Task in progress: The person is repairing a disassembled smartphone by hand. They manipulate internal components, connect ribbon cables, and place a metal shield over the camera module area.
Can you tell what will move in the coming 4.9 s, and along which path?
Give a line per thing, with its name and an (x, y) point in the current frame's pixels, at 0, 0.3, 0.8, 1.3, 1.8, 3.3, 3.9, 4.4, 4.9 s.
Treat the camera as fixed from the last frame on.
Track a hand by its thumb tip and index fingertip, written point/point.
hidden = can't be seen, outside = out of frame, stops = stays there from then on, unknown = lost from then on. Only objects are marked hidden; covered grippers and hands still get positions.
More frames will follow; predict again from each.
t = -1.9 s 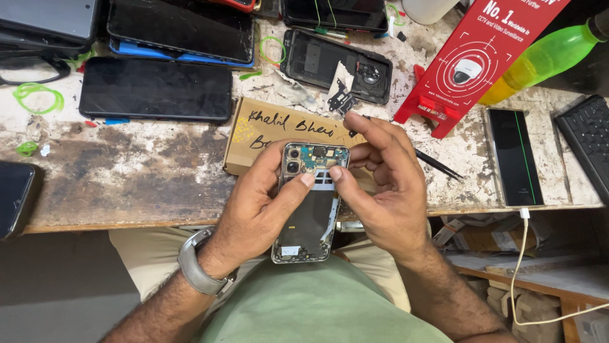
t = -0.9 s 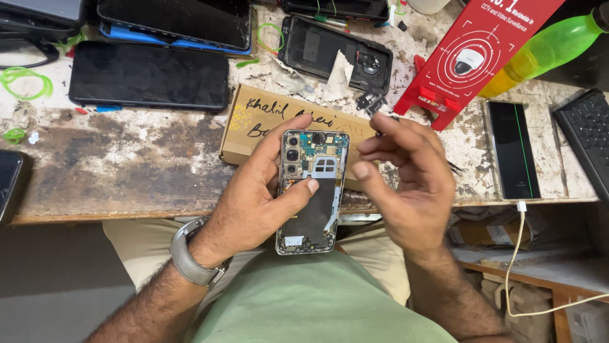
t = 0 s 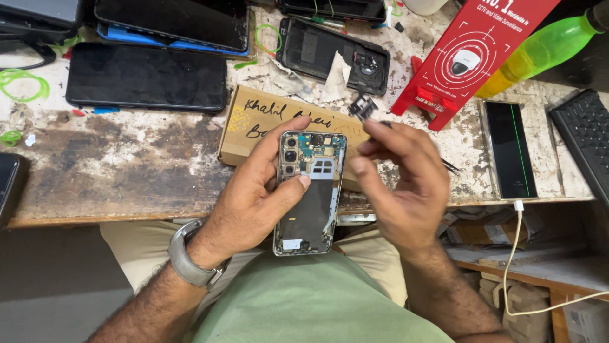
disassembled smartphone: (309, 193) (305, 196) (305, 196) (305, 197) (305, 197) (299, 200) (301, 199) (304, 203) (307, 255)
small black metal shield: (362, 108) (339, 148) (333, 153) (323, 152) (321, 151) (318, 153) (321, 150) (331, 153) (341, 189)
left hand: (304, 182)/(307, 121) (302, 186)/(298, 112) (301, 185)/(304, 112) (302, 185)/(305, 115) (302, 187)/(305, 117) (302, 183)/(302, 121) (303, 190)/(305, 119) (303, 198)/(307, 120) (304, 251)/(303, 178)
right hand: (357, 162)/(373, 128) (358, 174)/(364, 158) (339, 175)/(345, 148) (328, 166)/(338, 146) (327, 163)/(335, 147) (325, 166)/(333, 151) (335, 162)/(340, 150) (347, 165)/(349, 140) (374, 205)/(374, 195)

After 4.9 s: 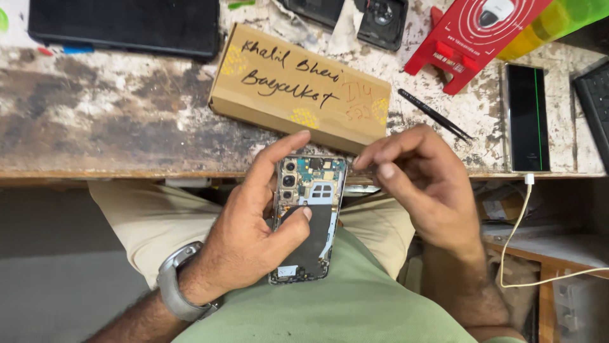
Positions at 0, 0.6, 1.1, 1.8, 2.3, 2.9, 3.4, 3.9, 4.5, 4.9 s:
small black metal shield: (347, 149) (358, 197) (355, 200) (356, 197) (352, 188) (334, 169) (336, 173) (334, 179) (327, 173) (328, 175)
left hand: (304, 215)/(305, 135) (325, 224)/(324, 129) (312, 211)/(323, 132) (332, 220)/(322, 172) (326, 217)/(311, 181) (325, 217)/(313, 181) (328, 222)/(318, 185) (328, 228)/(319, 190) (323, 224)/(311, 152) (323, 223)/(312, 146)
right hand: (381, 169)/(383, 158) (371, 194)/(371, 186) (371, 194)/(367, 184) (368, 192)/(366, 183) (372, 184)/(369, 174) (356, 176)/(357, 167) (356, 183)/(354, 170) (363, 187)/(345, 171) (355, 182)/(339, 166) (351, 185)/(337, 167)

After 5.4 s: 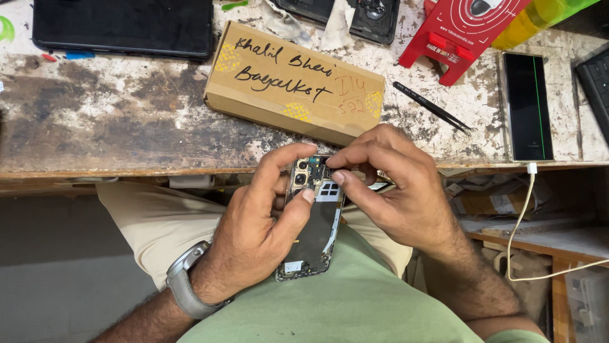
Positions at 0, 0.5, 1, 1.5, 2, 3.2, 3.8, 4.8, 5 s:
disassembled smartphone: (312, 216) (315, 219) (314, 219) (314, 217) (313, 215) (310, 207) stops
left hand: (308, 196)/(309, 146) (313, 200)/(315, 149) (314, 202)/(315, 151) (314, 216)/(311, 150) (320, 227)/(306, 176) (313, 219)/(303, 172) (315, 222)/(298, 152) (313, 218)/(293, 132) (313, 216)/(295, 130)
right hand: (341, 180)/(339, 162) (338, 173)/(340, 166) (344, 171)/(344, 160) (349, 176)/(352, 164) (346, 165)/(337, 155) (355, 165)/(343, 148) (338, 174)/(335, 159) (341, 173)/(323, 155) (337, 175)/(317, 155)

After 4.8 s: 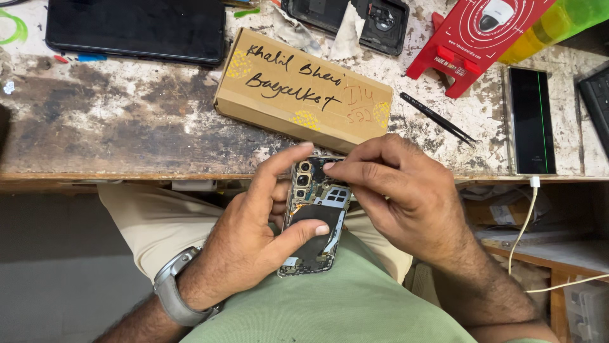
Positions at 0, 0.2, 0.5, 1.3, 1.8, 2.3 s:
small black metal shield: (327, 172) (325, 172) (325, 173) (330, 181) stops
left hand: (320, 227)/(302, 141) (319, 225)/(304, 139) (320, 220)/(304, 136) (310, 184)/(304, 192) (317, 185)/(308, 190) (319, 187)/(307, 188)
right hand: (350, 183)/(332, 165) (345, 185)/(327, 165) (345, 187)/(325, 166) (349, 188)/(343, 156) (343, 189)/(336, 166) (344, 186)/(334, 169)

